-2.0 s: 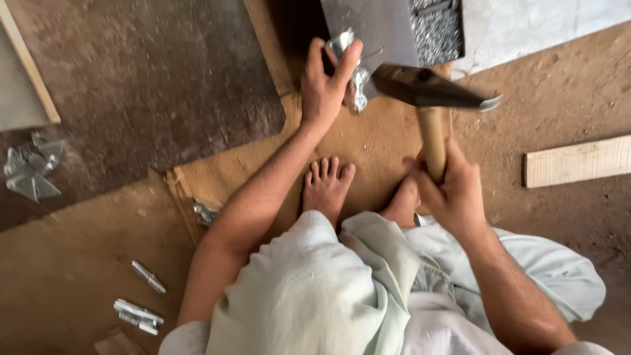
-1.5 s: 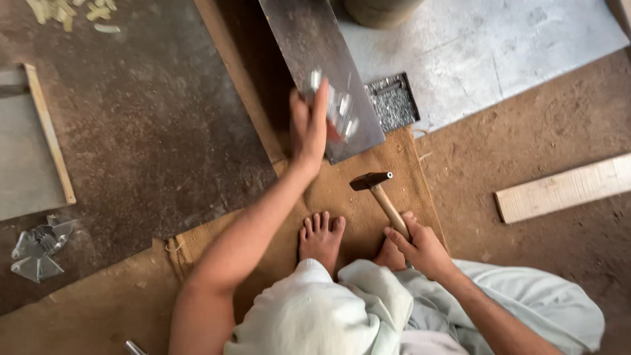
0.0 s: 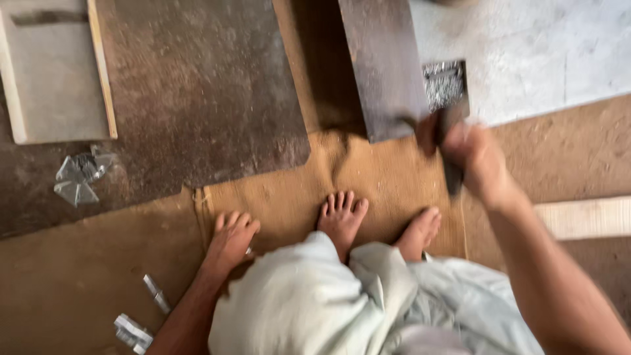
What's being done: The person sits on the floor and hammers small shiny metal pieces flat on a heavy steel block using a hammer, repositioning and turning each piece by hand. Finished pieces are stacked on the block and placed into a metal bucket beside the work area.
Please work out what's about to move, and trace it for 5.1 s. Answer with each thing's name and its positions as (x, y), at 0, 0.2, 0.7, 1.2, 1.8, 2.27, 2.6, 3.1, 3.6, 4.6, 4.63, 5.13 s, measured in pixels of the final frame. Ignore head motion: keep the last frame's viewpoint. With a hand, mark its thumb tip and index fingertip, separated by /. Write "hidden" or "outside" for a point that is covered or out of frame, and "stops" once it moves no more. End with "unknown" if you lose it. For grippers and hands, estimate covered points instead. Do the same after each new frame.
wooden-handled hammer: (451, 148) (420, 205) (405, 208) (405, 208) (405, 208) (405, 208) (405, 208) (405, 208) (405, 208) (399, 169) (391, 166) (406, 173)
shiny metal latch piece: hidden (240, 247) (287, 213) (313, 179) (323, 175) (332, 168) (335, 169) (343, 166) (347, 157) (360, 148) stops
left hand: (244, 252)/(254, 231) (229, 251)/(237, 232) (281, 238)/(271, 211) (312, 209)/(306, 179) (326, 204)/(311, 180) (348, 199)/(325, 185) (352, 198)/(333, 179) (362, 189)/(347, 169) (366, 175)/(350, 161) (374, 155)/(360, 143) (374, 155)/(360, 143) (375, 154)/(359, 134)
right hand: (465, 112)/(430, 150) (416, 199)/(424, 206) (433, 122)/(433, 106) (461, 93)/(457, 89) (392, 156)/(394, 150) (377, 149)/(380, 142) (375, 146)/(379, 138) (368, 182)/(364, 169) (382, 196)/(394, 179) (421, 204)/(424, 178) (420, 205)/(422, 177) (420, 203)/(419, 176)

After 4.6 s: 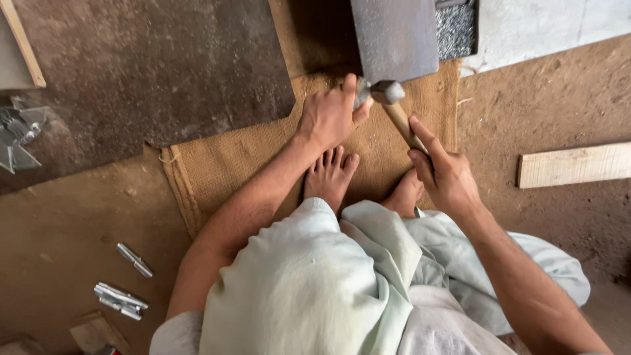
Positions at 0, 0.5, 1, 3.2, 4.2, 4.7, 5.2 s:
wooden-handled hammer: (397, 115) (418, 125) (444, 109) hidden hidden hidden (388, 118)
shiny metal latch piece: (361, 93) (363, 91) (359, 92) (316, 113) (302, 70) (318, 119) (345, 77)
left hand: (369, 101)/(351, 86) (369, 99)/(350, 74) (368, 101)/(348, 82) (318, 114)/(310, 111) (312, 93)/(304, 80) (330, 131)/(331, 124) (356, 98)/(346, 80)
right hand: (422, 160)/(428, 128) (423, 157)/(426, 127) (441, 169)/(445, 169) unknown

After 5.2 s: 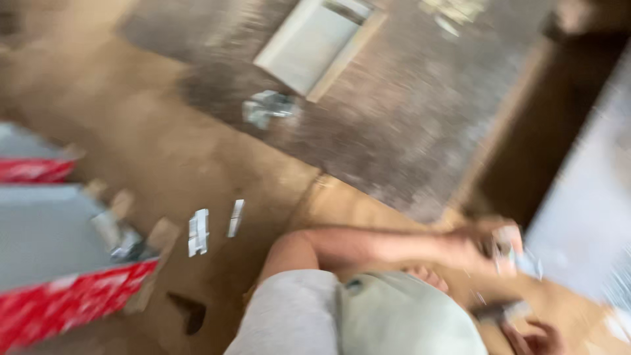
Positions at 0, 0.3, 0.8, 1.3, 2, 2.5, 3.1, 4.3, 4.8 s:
wooden-handled hammer: (503, 316) (522, 345) (592, 293) (611, 331) (556, 313) (572, 317) outside outside outside
shiny metal latch piece: (513, 252) (554, 235) (553, 235) (516, 239) (514, 248) (514, 249) (520, 251) (501, 321) (504, 324)
left hand: (510, 273)/(511, 255) (565, 255)/(566, 236) (570, 257)/(569, 239) (530, 254)/(533, 246) (516, 260)/(517, 251) (516, 260)/(520, 251) (525, 269)/(547, 229) (481, 289)/(491, 345) (486, 298)/(501, 336)
right hand: (507, 325)/(533, 328) outside (569, 349)/(602, 326) outside (544, 352)/outside (555, 351)/outside outside (520, 353)/(502, 298) (536, 354)/(526, 318)

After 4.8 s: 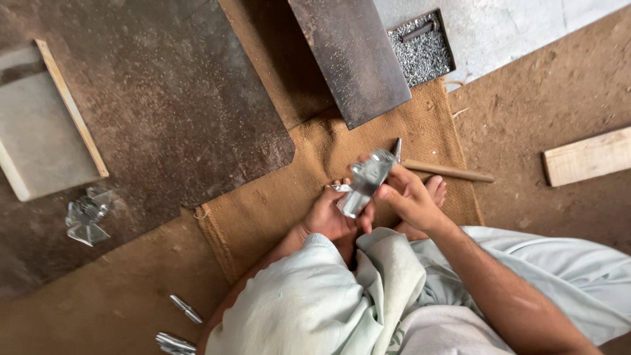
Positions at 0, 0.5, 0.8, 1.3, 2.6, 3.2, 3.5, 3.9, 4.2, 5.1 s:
wooden-handled hammer: (434, 169) (434, 169) (422, 169) (429, 170) (403, 132) (403, 160) (398, 181) (398, 181) (398, 181) (419, 122)
shiny metal latch piece: (364, 183) (332, 102) (336, 103) (346, 88) (353, 98) (352, 100) (348, 110) (328, 99) (340, 96) (349, 105)
left hand: (337, 183)/(372, 191) (340, 121)/(325, 79) (339, 121)/(322, 83) (343, 113)/(331, 73) (351, 115)/(349, 77) (350, 117)/(349, 76) (345, 131)/(340, 92) (334, 121)/(318, 84) (342, 119)/(330, 78) (348, 126)/(343, 86)
right hand: (392, 183)/(374, 160) (379, 194)/(383, 200) (384, 166)/(383, 167) (370, 129)/(381, 106) (421, 159)/(435, 163) (418, 186)/(428, 188) (427, 178)/(428, 181) (398, 123)/(398, 117) (373, 124)/(395, 106) (422, 153)/(423, 158)

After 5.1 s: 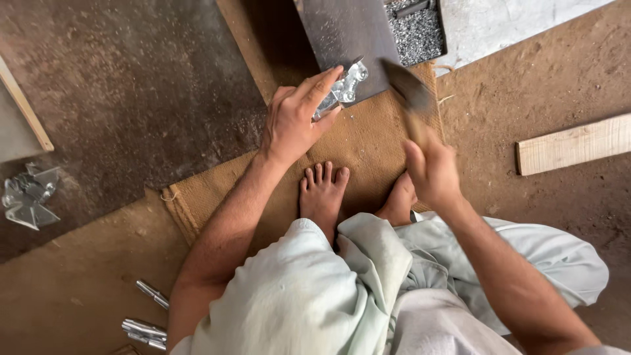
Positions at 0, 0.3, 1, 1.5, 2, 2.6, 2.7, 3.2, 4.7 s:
wooden-handled hammer: (414, 110) (461, 128) (446, 136) (399, 151) (399, 151) (399, 151) (399, 151) (399, 151) (395, 120)
shiny metal latch piece: (342, 87) (344, 88) (344, 94) (362, 130) (354, 134) (293, 139) (287, 140) (283, 100) (326, 58)
left hand: (339, 109)/(337, 65) (342, 112)/(339, 69) (342, 114)/(337, 72) (351, 149)/(355, 108) (348, 155)/(348, 115) (300, 149)/(278, 124) (287, 143)/(274, 123) (268, 75)/(278, 79) (328, 41)/(319, 43)
right hand: (414, 142)/(413, 147) (423, 150)/(425, 151) (409, 146)/(422, 148) (386, 135)/(381, 130) (380, 120)/(377, 113) (401, 31)/(399, 29) (425, 21)/(419, 18) (366, 98)/(366, 89) (403, 157)/(412, 168)

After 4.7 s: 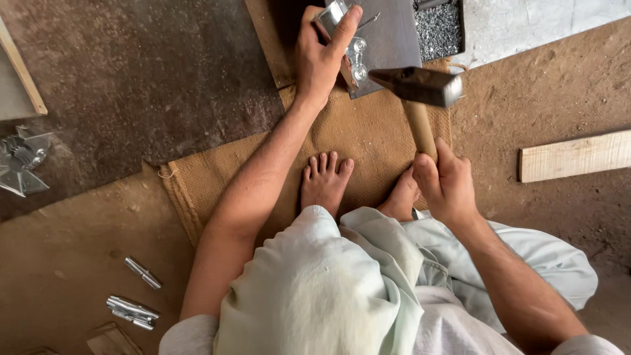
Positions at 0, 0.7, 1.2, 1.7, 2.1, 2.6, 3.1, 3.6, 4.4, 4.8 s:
wooden-handled hammer: (415, 108) (417, 125) (410, 95) (415, 114) (397, 173) (397, 173) (394, 164) (408, 103) (513, 185) (439, 154)
shiny metal latch piece: (346, 41) (355, 55) (349, 42) (354, 54) (336, 72) (317, 61) (339, 54) (341, 57) (350, 59) outside
left hand: (351, 23)/(340, 26) (357, 25)/(343, 23) (364, 17)/(346, 21) (363, 19)/(345, 10) (342, 47)/(332, 53) (318, 30)/(317, 28) (341, 29)/(341, 31) (351, 35)/(339, 38) (356, 35)/(339, 49) outside
right hand: (415, 150)/(421, 162) (415, 142)/(424, 147) (416, 135)/(425, 139) (414, 136)/(419, 145) (415, 169)/(411, 163) (350, 73)/(354, 64) (408, 181)/(424, 173) (422, 167)/(420, 177) (424, 134)/(424, 131) (429, 184)/(430, 190)

